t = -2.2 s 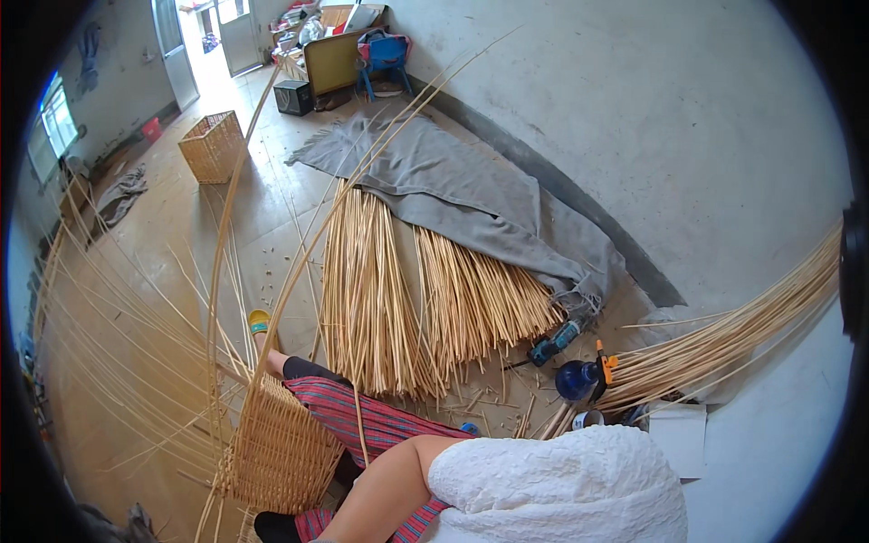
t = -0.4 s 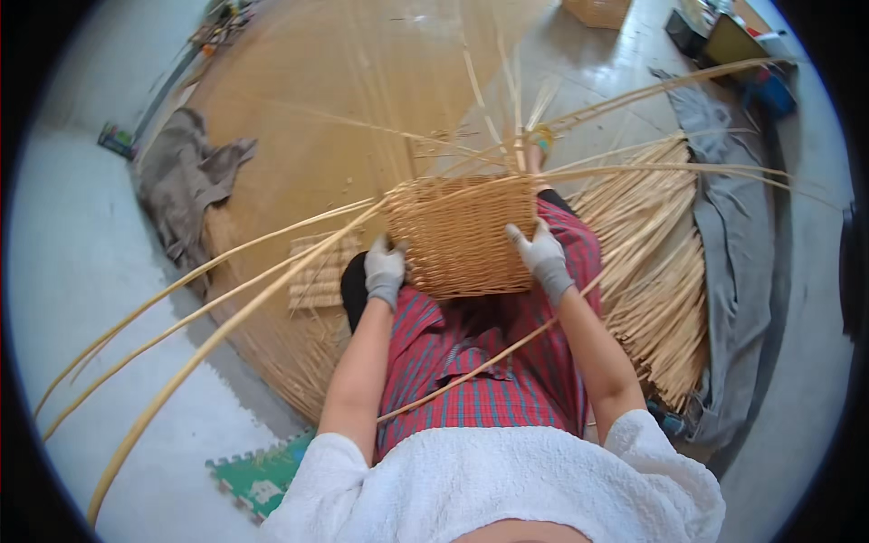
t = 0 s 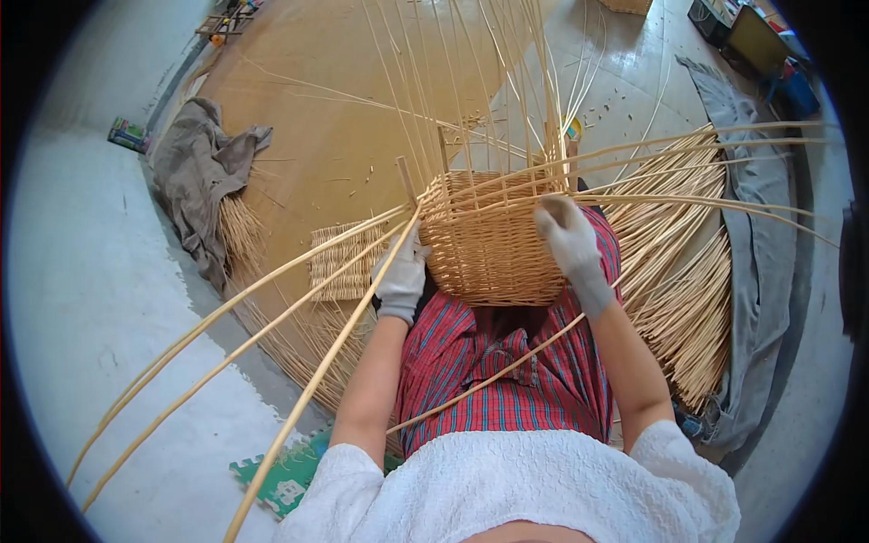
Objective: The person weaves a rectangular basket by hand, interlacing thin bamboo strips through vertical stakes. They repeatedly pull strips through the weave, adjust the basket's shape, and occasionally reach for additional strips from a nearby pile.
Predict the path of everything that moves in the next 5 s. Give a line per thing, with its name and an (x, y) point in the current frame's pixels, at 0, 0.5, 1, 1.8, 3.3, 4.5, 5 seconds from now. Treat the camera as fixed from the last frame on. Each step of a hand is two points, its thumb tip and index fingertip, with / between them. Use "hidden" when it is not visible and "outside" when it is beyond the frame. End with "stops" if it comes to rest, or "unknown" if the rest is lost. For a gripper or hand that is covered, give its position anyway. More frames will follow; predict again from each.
left hand: (426, 247)/(415, 225) (427, 254)/(419, 231) (451, 210)/(438, 200) (465, 207)/(455, 204) (523, 190)/(520, 210) (390, 234)/(387, 232) (401, 278)/(403, 259)
right hand: (542, 211)/(549, 201) (492, 182)/(488, 189) (530, 239)/(516, 244) (465, 123)/(457, 84) (545, 125)/(544, 107) (434, 221)/(447, 210) (371, 377)/(358, 338)

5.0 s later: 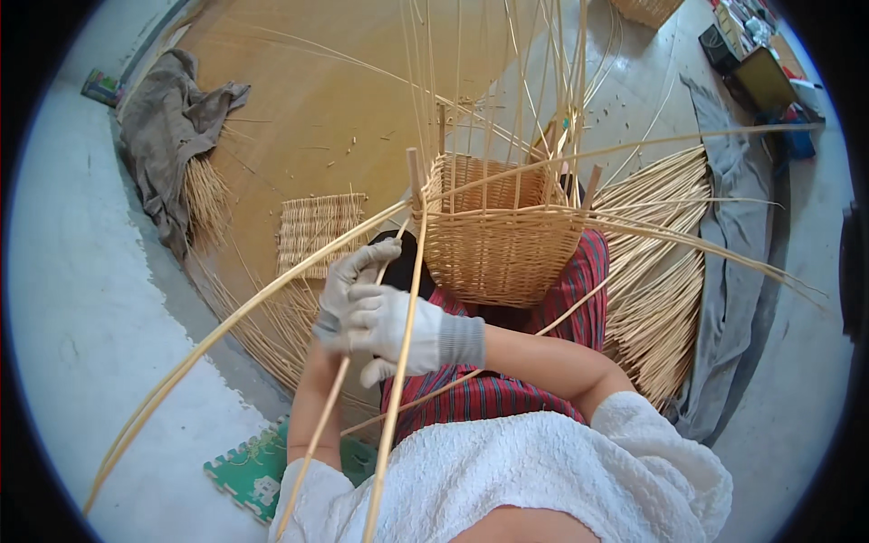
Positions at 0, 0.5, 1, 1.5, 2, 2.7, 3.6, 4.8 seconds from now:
partly woven rectangular basket: (502, 236) (501, 231) (486, 229) (498, 230) (494, 233) (494, 236) (505, 239) (483, 226)
left hand: (392, 272)/(394, 250) (393, 219)/(393, 207) (402, 202)/(407, 194) (450, 226)/(423, 199) (442, 207)/(422, 197) (468, 218)/(453, 194) (500, 163)/(480, 152) (573, 230)/(576, 195)
right hand: (370, 387)/(352, 343) (383, 398)/(405, 365) (539, 205)/(528, 208) (515, 256)/(518, 248) (435, 112)/(431, 71) (566, 218)/(577, 211) (588, 202)/(597, 200) (545, 239)/(535, 224)

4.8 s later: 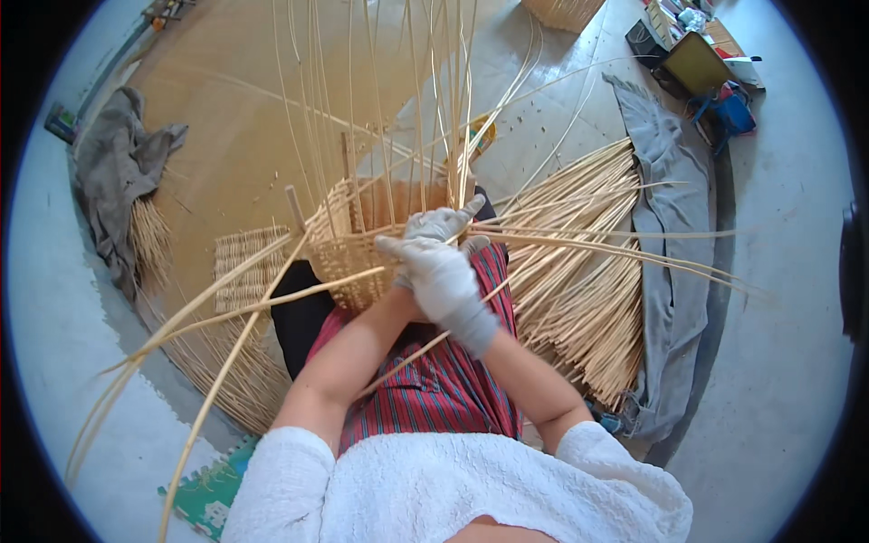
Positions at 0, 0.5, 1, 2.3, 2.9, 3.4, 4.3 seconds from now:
partly woven rectangular basket: (380, 244) (389, 255) (387, 251) (389, 257) (393, 255) stops
left hand: (465, 235)/(465, 201) (469, 150)/(452, 127) (326, 272)/(329, 261) (396, 168)/(395, 155) (325, 262)/(310, 261) (323, 272)/(303, 274) (356, 233)/(354, 252)
right hand: (422, 247)/(412, 234) (446, 210)/(467, 196) (453, 200)/(469, 192) (461, 203)/(483, 181) (303, 161)/(330, 126) (314, 200)/(308, 216) (354, 170)/(350, 122)

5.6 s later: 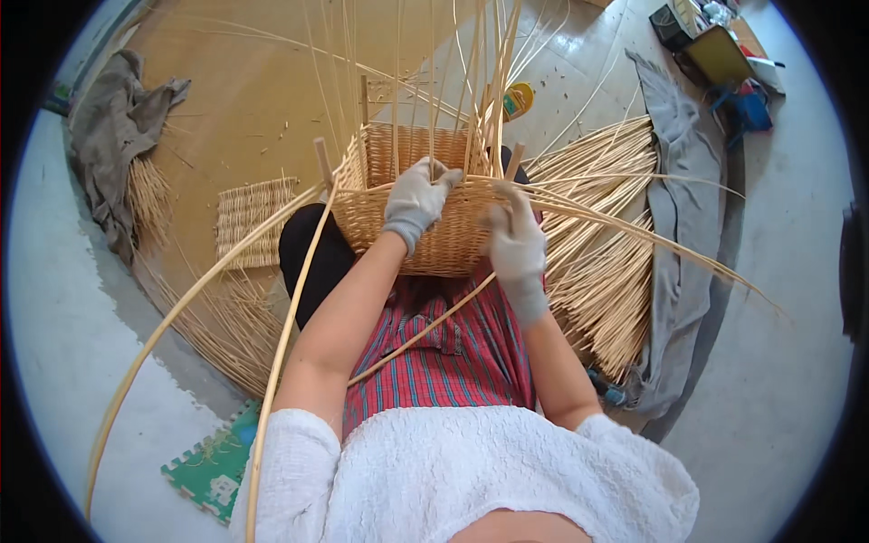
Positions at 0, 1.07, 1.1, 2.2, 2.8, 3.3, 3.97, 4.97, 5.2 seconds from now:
left hand: (455, 175)/(446, 177) (343, 180)/(331, 163) (341, 172)/(327, 155) (374, 197)/(350, 182) (361, 184)/(348, 166) (371, 208)/(369, 200) (441, 176)/(420, 176) (494, 174)/(485, 184) (408, 203)/(403, 199)
right hand: (511, 209)/(520, 181) (319, 370)/(335, 352) (329, 366)/(346, 349) (396, 149)/(389, 129) (354, 165)/(390, 114) (474, 179)/(482, 167) (498, 168)/(473, 171) (560, 135)/(573, 122) (496, 172)/(506, 144)

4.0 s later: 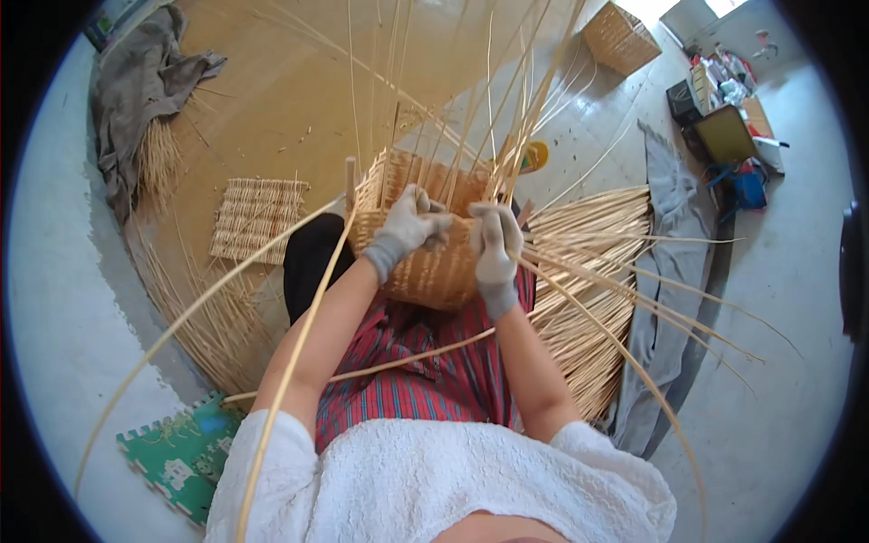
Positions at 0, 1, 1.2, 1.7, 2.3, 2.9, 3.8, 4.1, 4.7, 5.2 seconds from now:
left hand: (447, 212)/(428, 208) (496, 218)/(486, 225) (412, 231)/(408, 227) (370, 217)/(360, 194) (395, 194)/(390, 212) (431, 181)/(430, 172) (305, 200)/(311, 192) (308, 157)/(349, 184) (386, 216)/(370, 198) (374, 204)/(371, 198)
right hand: (504, 212)/(480, 212) (563, 190)/(577, 179) (502, 216)/(515, 192) (480, 198)/(483, 193) (452, 134)/(470, 90) (530, 229)/(536, 226) (288, 312)/(274, 281) (440, 214)/(428, 216) (435, 251)/(426, 241) (491, 202)/(499, 187)

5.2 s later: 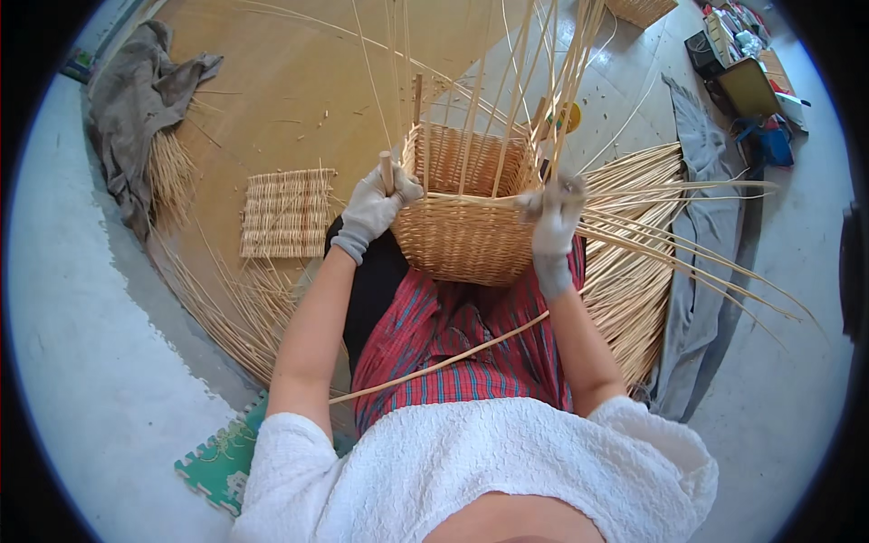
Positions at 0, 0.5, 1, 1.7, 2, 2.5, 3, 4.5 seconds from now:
partly woven rectangular basket: (466, 208) (467, 209) (468, 211) (462, 207) (462, 206) (470, 204) (466, 202) (537, 153)
left hand: (415, 189)/(411, 183) (471, 189)/(463, 197) (480, 178)/(473, 171) (527, 188)/(516, 193) (554, 229)/(519, 171) (506, 160)/(509, 151) (388, 151)/(374, 141) (686, 304)/(706, 123)
right hand: (543, 182)/(549, 165) (526, 156)/(533, 122) (587, 226)/(583, 215) (641, 143)/(651, 119) (599, 252)/(595, 237) (548, 190)/(570, 183) (547, 171)/(563, 178) (638, 179)/(622, 160)

